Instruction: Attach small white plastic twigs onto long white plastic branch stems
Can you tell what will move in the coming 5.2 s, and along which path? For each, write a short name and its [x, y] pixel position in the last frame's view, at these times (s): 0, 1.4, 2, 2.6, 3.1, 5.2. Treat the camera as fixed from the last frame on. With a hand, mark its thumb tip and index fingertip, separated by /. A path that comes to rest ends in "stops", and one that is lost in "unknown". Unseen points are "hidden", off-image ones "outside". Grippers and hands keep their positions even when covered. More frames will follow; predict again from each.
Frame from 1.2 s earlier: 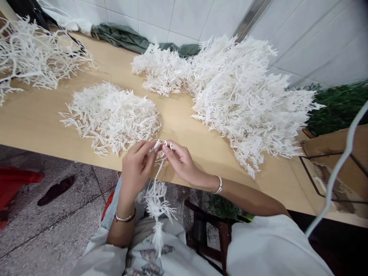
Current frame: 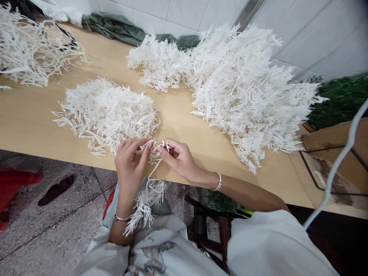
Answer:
white plastic branch with twigs: [149, 190] [169, 196] [192, 184] [214, 210] [229, 199] [200, 190]
left hand: [150, 145]/[152, 142] [153, 159]/[162, 156] [157, 159]/[173, 150] [206, 187]/[213, 195] [214, 192]/[218, 198] [205, 199]/[203, 189]
right hand: [156, 149]/[165, 156] [177, 135]/[184, 154] [188, 118]/[191, 140] [218, 118]/[206, 135] unknown

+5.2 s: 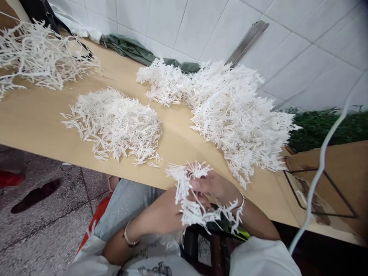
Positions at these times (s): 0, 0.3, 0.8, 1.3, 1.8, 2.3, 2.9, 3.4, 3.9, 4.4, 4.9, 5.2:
white plastic branch with twigs: [198, 199] [178, 192] [171, 187] [171, 187] [172, 189] [180, 196] [183, 189] [179, 187] [179, 187] [181, 186] [180, 192] [174, 189]
small white plastic twig: hidden hidden hidden hidden hidden [163, 172] [159, 167] [153, 156] hidden hidden hidden hidden
left hand: [201, 209]/[199, 199] [148, 177]/[157, 175] [160, 162]/[153, 175] [163, 169]/[164, 173] [161, 164]/[153, 178] [168, 169]/[156, 185] [160, 160]/[151, 179] [157, 157]/[152, 159] [157, 156]/[157, 153] [165, 173]/[173, 159] [168, 172]/[174, 165] [164, 170]/[163, 176]
right hand: [189, 186]/[185, 194] [176, 182]/[180, 184] [169, 170]/[172, 177] [172, 177]/[167, 178] [166, 169]/[160, 172] [171, 180]/[173, 182] [176, 170]/[180, 174] [169, 159]/[174, 168] [171, 156]/[173, 162] [173, 159]/[173, 165] [168, 161]/[171, 167] [172, 160]/[169, 156]

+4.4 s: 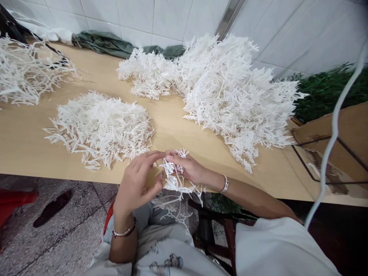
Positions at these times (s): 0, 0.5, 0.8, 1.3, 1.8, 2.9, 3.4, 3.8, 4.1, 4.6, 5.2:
white plastic branch with twigs: [177, 184] [177, 190] [170, 189] [171, 195] [172, 200] [186, 205] [198, 202] [200, 204] [183, 189] [177, 178] [176, 194]
small white plastic twig: hidden hidden hidden hidden hidden [161, 182] [166, 180] [165, 184] [145, 158] hidden hidden
left hand: [159, 173]/[165, 157] [162, 171]/[168, 163] [158, 170]/[157, 176] [158, 168]/[158, 169] [163, 166]/[159, 175] [159, 169]/[148, 188] unknown
right hand: [164, 158]/[168, 162] [160, 160]/[166, 165] [163, 159]/[161, 155] [163, 171]/[161, 171] [163, 173]/[170, 179] [162, 179]/[167, 186] [171, 177]/[175, 180] unknown

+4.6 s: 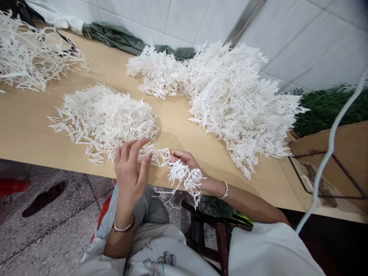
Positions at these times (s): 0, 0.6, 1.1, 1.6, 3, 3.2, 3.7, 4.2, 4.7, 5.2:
white plastic branch with twigs: [181, 178] [180, 193] [183, 211] [178, 201] [175, 185] [173, 189] [173, 193] [178, 194] [179, 201] [179, 184]
small white plastic twig: hidden hidden [166, 185] [165, 179] [150, 149] hidden hidden hidden hidden hidden
small white plastic twig: hidden hidden hidden hidden hidden hidden hidden hidden [165, 171] [151, 153]
left hand: [153, 155]/[151, 144] [165, 166]/[159, 177] [175, 173]/[163, 184] [173, 187]/[168, 196] [153, 154]/[153, 149] [155, 153]/[154, 139] [168, 171]/[159, 179] [162, 171]/[167, 181] [165, 167]/[175, 178] [154, 156]/[157, 153]
right hand: [167, 157]/[172, 166] [165, 170]/[172, 179] [175, 182]/[188, 196] [166, 179]/[179, 191] [170, 163]/[184, 174] [167, 164]/[181, 173] [163, 172]/[178, 179] [169, 171]/[181, 183] [181, 172]/[186, 190] [190, 154]/[192, 173]

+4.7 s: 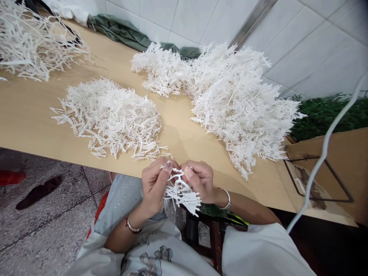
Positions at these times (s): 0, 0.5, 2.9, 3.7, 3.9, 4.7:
white plastic branch with twigs: [181, 195] [182, 179] [323, 153] [194, 230] [179, 199] [168, 189]
small white plastic twig: [168, 167] [154, 149] hidden hidden hidden hidden
left hand: [169, 163]/[178, 174] [157, 152]/[160, 149] [163, 138]/[176, 127] [189, 212]/[193, 233] [177, 185]/[176, 197] [161, 167]/[163, 174]
right hand: [185, 168]/[188, 186] [193, 151]/[195, 170] unknown

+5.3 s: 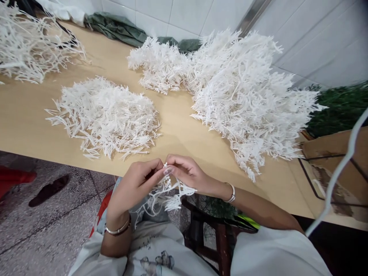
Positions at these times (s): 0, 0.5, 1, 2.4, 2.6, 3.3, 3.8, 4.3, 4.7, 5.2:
white plastic branch with twigs: [168, 193] [173, 201] [175, 212] [166, 184] [168, 187] [164, 189] [168, 199] [195, 203] [201, 208] [194, 208]
left hand: [167, 169]/[157, 180] [169, 181]/[153, 193] [166, 178]/[154, 190] [142, 147]/[139, 152] [172, 176]/[169, 164] [165, 169]/[163, 172] [164, 168]/[162, 183] [175, 177]/[155, 188] [170, 174]/[158, 191] [170, 184]/[162, 202]
right hand: [168, 167]/[168, 175] [168, 176]/[173, 184] [169, 182]/[176, 188] [169, 152]/[169, 160] [170, 153]/[171, 161] [169, 157]/[170, 159] [166, 176]/[174, 186] [181, 179]/[194, 183] [185, 181]/[198, 185] [183, 193]/[202, 192]

